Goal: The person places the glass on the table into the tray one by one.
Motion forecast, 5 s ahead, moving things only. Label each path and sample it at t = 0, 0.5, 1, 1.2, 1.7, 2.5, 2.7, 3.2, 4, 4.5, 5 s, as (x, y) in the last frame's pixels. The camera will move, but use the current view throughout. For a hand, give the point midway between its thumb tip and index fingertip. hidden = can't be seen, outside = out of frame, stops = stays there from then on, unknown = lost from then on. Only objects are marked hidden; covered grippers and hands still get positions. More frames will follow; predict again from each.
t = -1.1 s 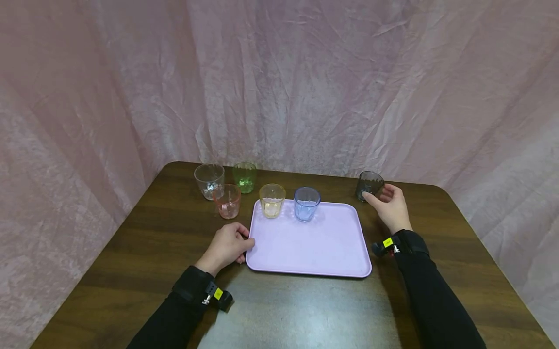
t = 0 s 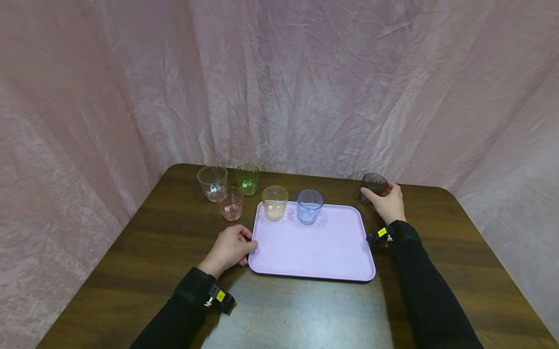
dark gray glass: (373, 187) (374, 187) (373, 188) (373, 187) (373, 187) (376, 183) (377, 181) (378, 178) (373, 180) (369, 184) (362, 191)
right hand: (373, 185) (372, 184) (370, 185) (369, 185) (370, 185) (372, 181) (373, 179) (373, 176) (368, 179) (363, 184) (357, 190)

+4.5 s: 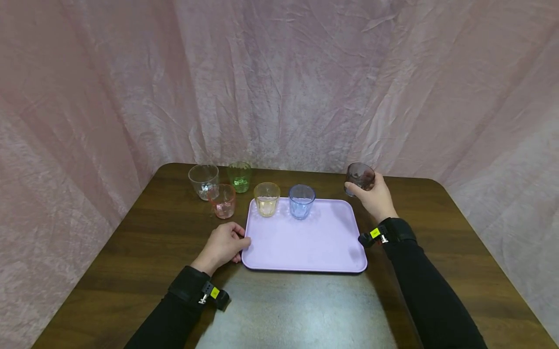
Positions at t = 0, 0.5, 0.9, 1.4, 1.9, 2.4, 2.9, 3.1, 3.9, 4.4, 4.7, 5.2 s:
dark gray glass: (359, 178) (352, 186) (345, 193) (337, 199) (335, 202) stops
left hand: (245, 239) (245, 239) (245, 239) (245, 239) (244, 239) (244, 239) (245, 239) (244, 239) (244, 236) (234, 218) (218, 197) (213, 198)
right hand: (354, 178) (348, 185) (341, 192) (332, 198) (330, 201) unknown

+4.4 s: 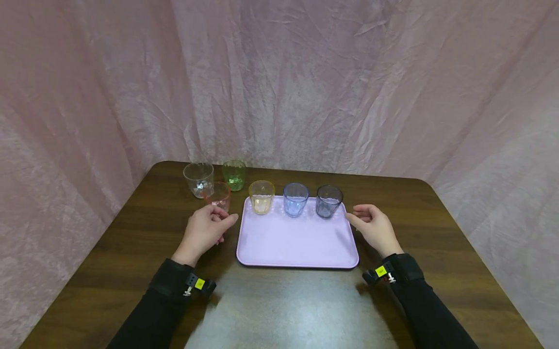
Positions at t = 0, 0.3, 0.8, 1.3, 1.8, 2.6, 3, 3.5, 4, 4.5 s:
pink glass: (218, 198) (218, 198) (218, 198) (217, 198) (217, 197) (217, 196) (222, 196) (229, 191) (233, 187) (245, 187)
left hand: (229, 216) (213, 195) (209, 196) (214, 198) (216, 197) (218, 197) (221, 194) (226, 190) (230, 187) (243, 185)
right hand: (347, 212) (348, 224) (353, 241) (353, 245) stops

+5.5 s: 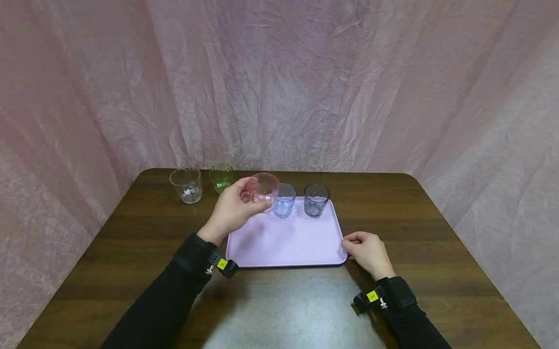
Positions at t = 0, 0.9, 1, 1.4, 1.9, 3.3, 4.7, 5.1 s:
pink glass: (265, 192) (288, 197) (290, 197) (296, 201) (300, 207) (319, 222) (323, 229) (323, 229)
left hand: (261, 192) (283, 196) (285, 197) (291, 200) (297, 207) (315, 222) stops

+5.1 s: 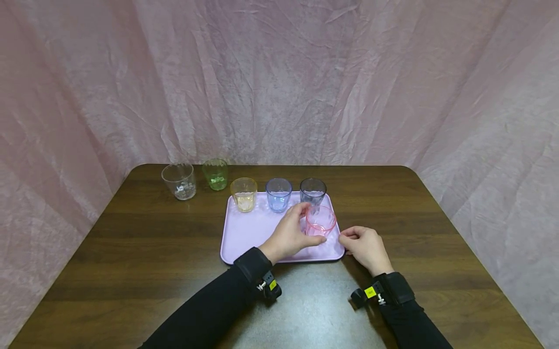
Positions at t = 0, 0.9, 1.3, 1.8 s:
left hand: (314, 221) (308, 216) (302, 210) (291, 199)

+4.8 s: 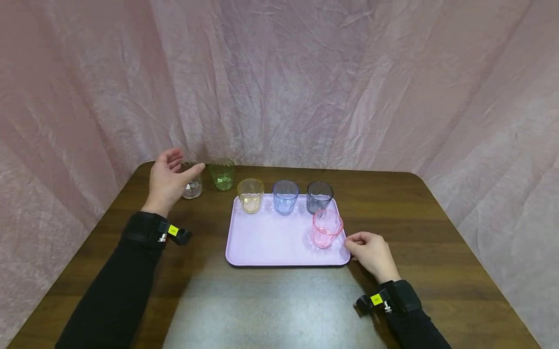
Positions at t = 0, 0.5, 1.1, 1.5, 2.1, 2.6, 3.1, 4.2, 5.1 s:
clear glass: (190, 181) (190, 181) (190, 181) (187, 180) (188, 180) (183, 180) (179, 175) (188, 161) (207, 163)
left hand: (188, 157) (177, 160) (182, 169) (184, 170) (185, 172) (181, 171) (177, 166) (186, 152) (208, 154)

